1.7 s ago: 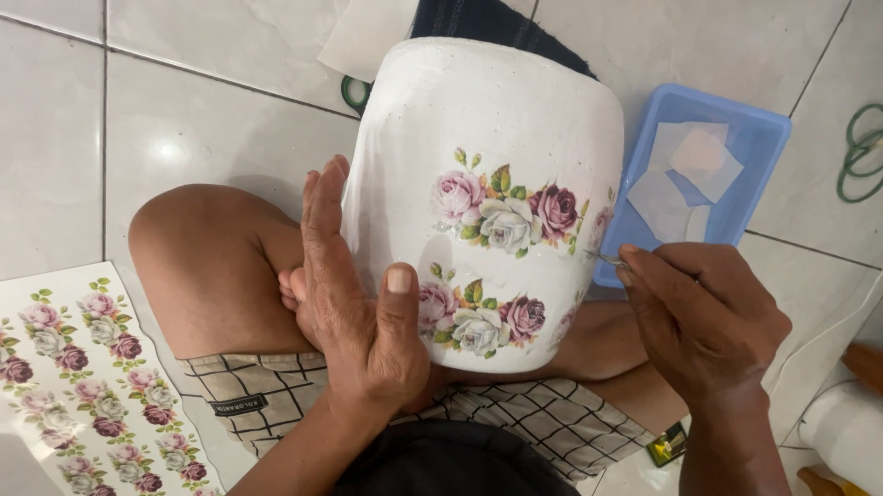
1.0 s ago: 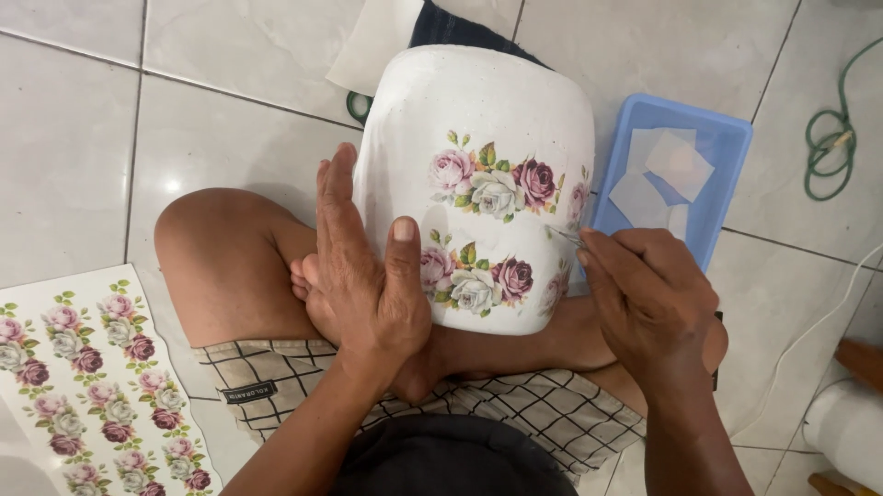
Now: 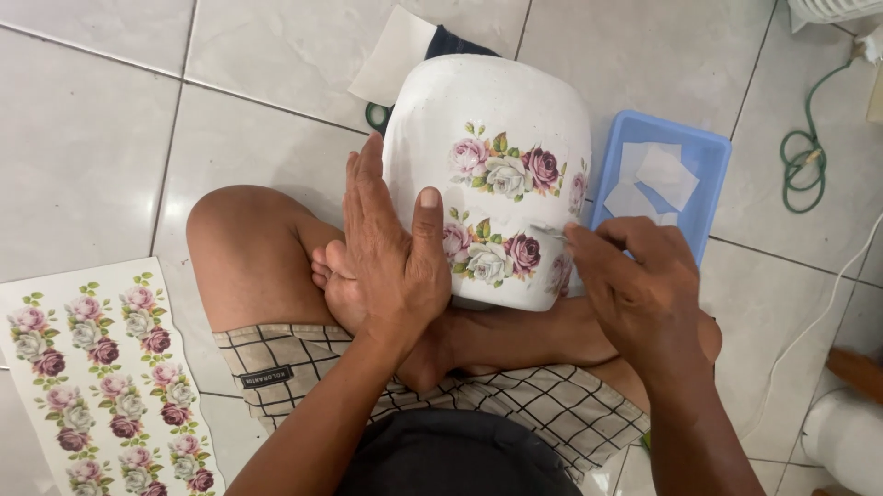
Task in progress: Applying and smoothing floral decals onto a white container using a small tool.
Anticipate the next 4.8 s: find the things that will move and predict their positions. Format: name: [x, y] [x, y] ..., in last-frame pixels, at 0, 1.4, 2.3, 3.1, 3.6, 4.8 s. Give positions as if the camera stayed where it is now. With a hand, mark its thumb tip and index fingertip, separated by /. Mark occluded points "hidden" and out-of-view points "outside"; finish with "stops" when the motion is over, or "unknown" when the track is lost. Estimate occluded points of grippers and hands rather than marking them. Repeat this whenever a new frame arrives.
metal craft knife: [560, 234] [576, 236] [637, 288] [655, 431] [680, 406] [631, 294]
left hand: [427, 194]/[370, 141] [471, 185]/[483, 206] [564, 261]/[564, 267] [587, 332]/[582, 318] [640, 399]/[661, 396] [532, 271]/[547, 261]
right hand: [582, 240]/[573, 235] [560, 226]/[559, 238] [582, 254]/[570, 265] [619, 366]/[641, 367] [640, 389]/[625, 388] [637, 253]/[615, 252]

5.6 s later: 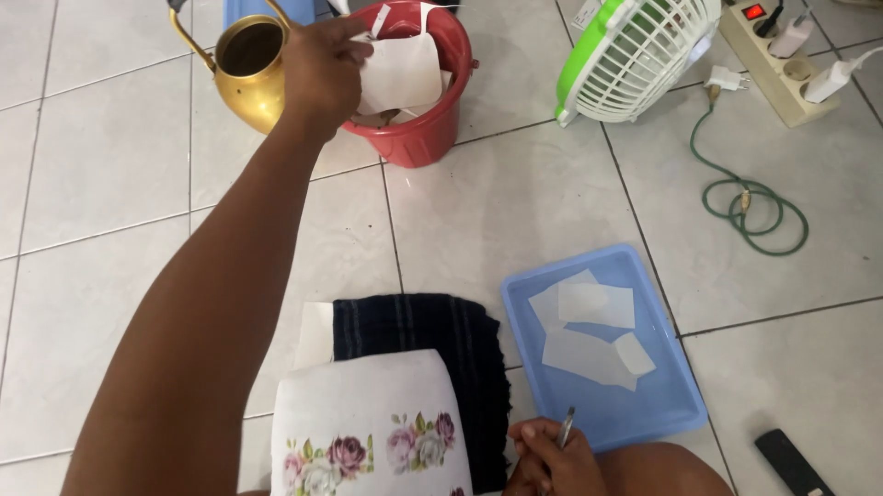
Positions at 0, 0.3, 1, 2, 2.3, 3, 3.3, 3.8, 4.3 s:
white container with rose decals: [370, 434] [370, 434] [370, 434] [354, 470] [348, 484] [349, 457] [368, 447] [392, 440] [310, 478]
metal craft knife: [564, 434] [562, 437] [555, 455] [563, 466] [564, 471] outside [444, 489] [455, 489] outside
left hand: [345, 56]/[364, 23] [385, 62]/[367, 45] [266, 254]/[258, 210] outside outside outside/[309, 460] outside outside [315, 435]/[322, 345]
right hand: [525, 424]/[511, 439] [522, 430]/[508, 441] [548, 396]/[514, 406] [540, 423]/[531, 414] [553, 423]/[539, 417] outside outside/[439, 474] outside/[460, 478] outside

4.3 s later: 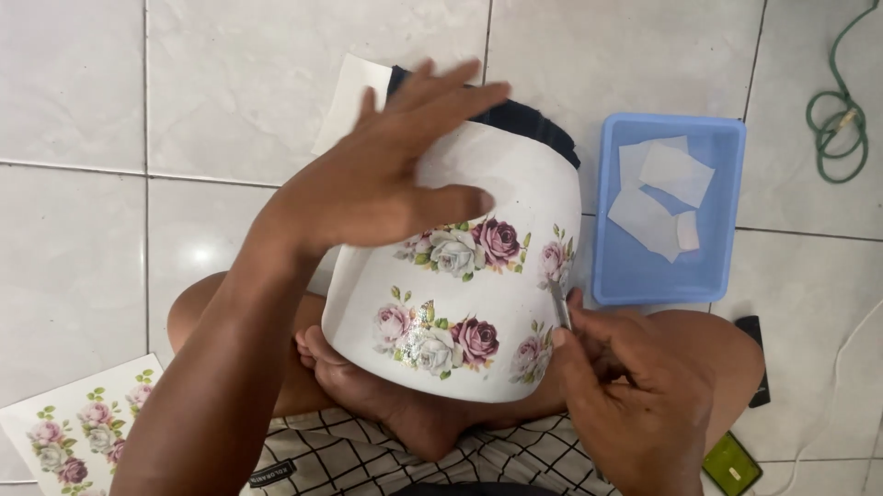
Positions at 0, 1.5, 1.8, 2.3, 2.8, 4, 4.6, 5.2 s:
metal craft knife: [563, 317] [555, 263] [555, 265] [555, 264] [558, 268] [558, 287] [600, 254] [597, 248]
left hand: [484, 209]/[510, 86] [509, 250]/[513, 142] [509, 249]/[514, 141] [511, 256]/[514, 140] stops
right hand: [558, 333]/[571, 308] [573, 253]/[562, 256] [571, 251]/[560, 255] [572, 255]/[563, 256] [575, 261]/[565, 259] [568, 294]/[565, 282] [597, 238]/[556, 252] [606, 235]/[551, 250]

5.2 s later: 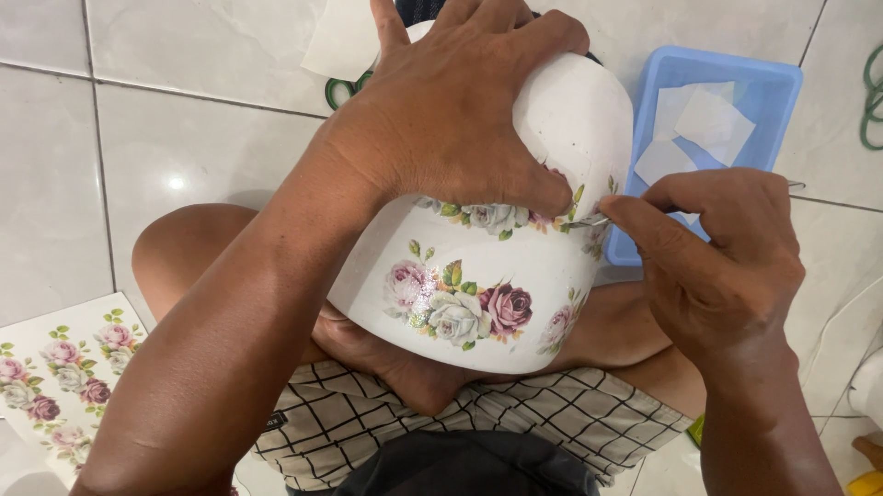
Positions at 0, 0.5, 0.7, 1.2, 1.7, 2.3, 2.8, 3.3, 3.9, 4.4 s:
metal craft knife: [665, 208] [671, 205] [670, 204] [668, 204] [660, 196] [602, 271] [581, 271] [575, 271] [574, 277] [552, 337]
left hand: [561, 208]/[577, 58] [561, 221]/[574, 55] [560, 220]/[574, 58] [559, 222]/[574, 59] [558, 223]/[572, 63] [562, 220]/[572, 57] [563, 221]/[575, 53] [564, 221]/[572, 61] [574, 216]/[577, 41] [566, 219]/[570, 79]
right hand: [676, 193]/[608, 206] [669, 195]/[614, 205] [662, 190]/[612, 203] [660, 190]/[606, 204] [659, 180]/[604, 203] [615, 275]/[618, 260] [578, 275]/[589, 283] [574, 274]/[577, 287] [570, 276]/[571, 284] [556, 287]/[555, 316]

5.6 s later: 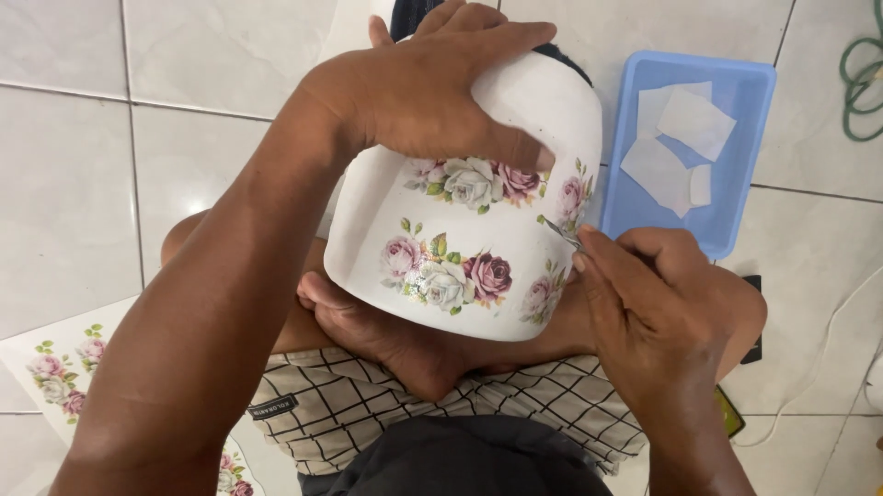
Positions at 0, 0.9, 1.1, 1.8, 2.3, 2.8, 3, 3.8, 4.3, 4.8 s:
white container with rose decals: [469, 193] [475, 189] [477, 187] [477, 184] [477, 185] [477, 185] [476, 184] [478, 189] [499, 220] [499, 220]
metal craft knife: [571, 240] [582, 190] [577, 191] [569, 191] [568, 197] [566, 196] [567, 195] [590, 206] [629, 274] [585, 361]
left hand: [544, 166]/[547, 29] [395, 340]/[319, 283] [441, 341]/[309, 265] [454, 324]/[312, 249] [455, 326]/[314, 243] [454, 324]/[313, 244] [454, 323]/[314, 241] [454, 327]/[305, 248] [590, 324]/[547, 253] [577, 358]/[573, 367]
right hand: [591, 242]/[592, 231] [640, 153]/[589, 182] [637, 154]/[585, 177] [619, 151]/[579, 174] [619, 158]/[582, 178] [611, 163]/[575, 180] [621, 155]/[579, 176] [613, 187]/[596, 192] [637, 289]/[644, 265] [582, 371]/[596, 352]

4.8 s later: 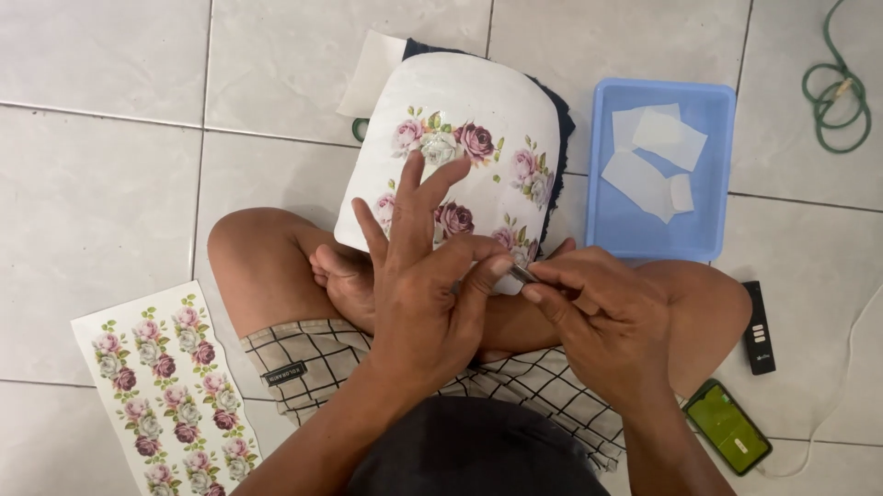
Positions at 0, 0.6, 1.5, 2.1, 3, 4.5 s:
white container with rose decals: [453, 171] [453, 171] [453, 171] [453, 171] [443, 134] [442, 129]
metal craft knife: [524, 277] [526, 194] [523, 221] [564, 250] [575, 117] [557, 127]
left hand: [503, 253]/[505, 267] [484, 239]/[492, 191] [508, 221]/[496, 196] [297, 241]/[303, 272] [342, 119]/[321, 88] [350, 116]/[326, 91]
right hand: [524, 288]/[531, 266] [536, 202]/[533, 185] [534, 233]/[534, 212] [571, 265]/[575, 243] [547, 120]/[534, 128] [542, 132]/[530, 133]

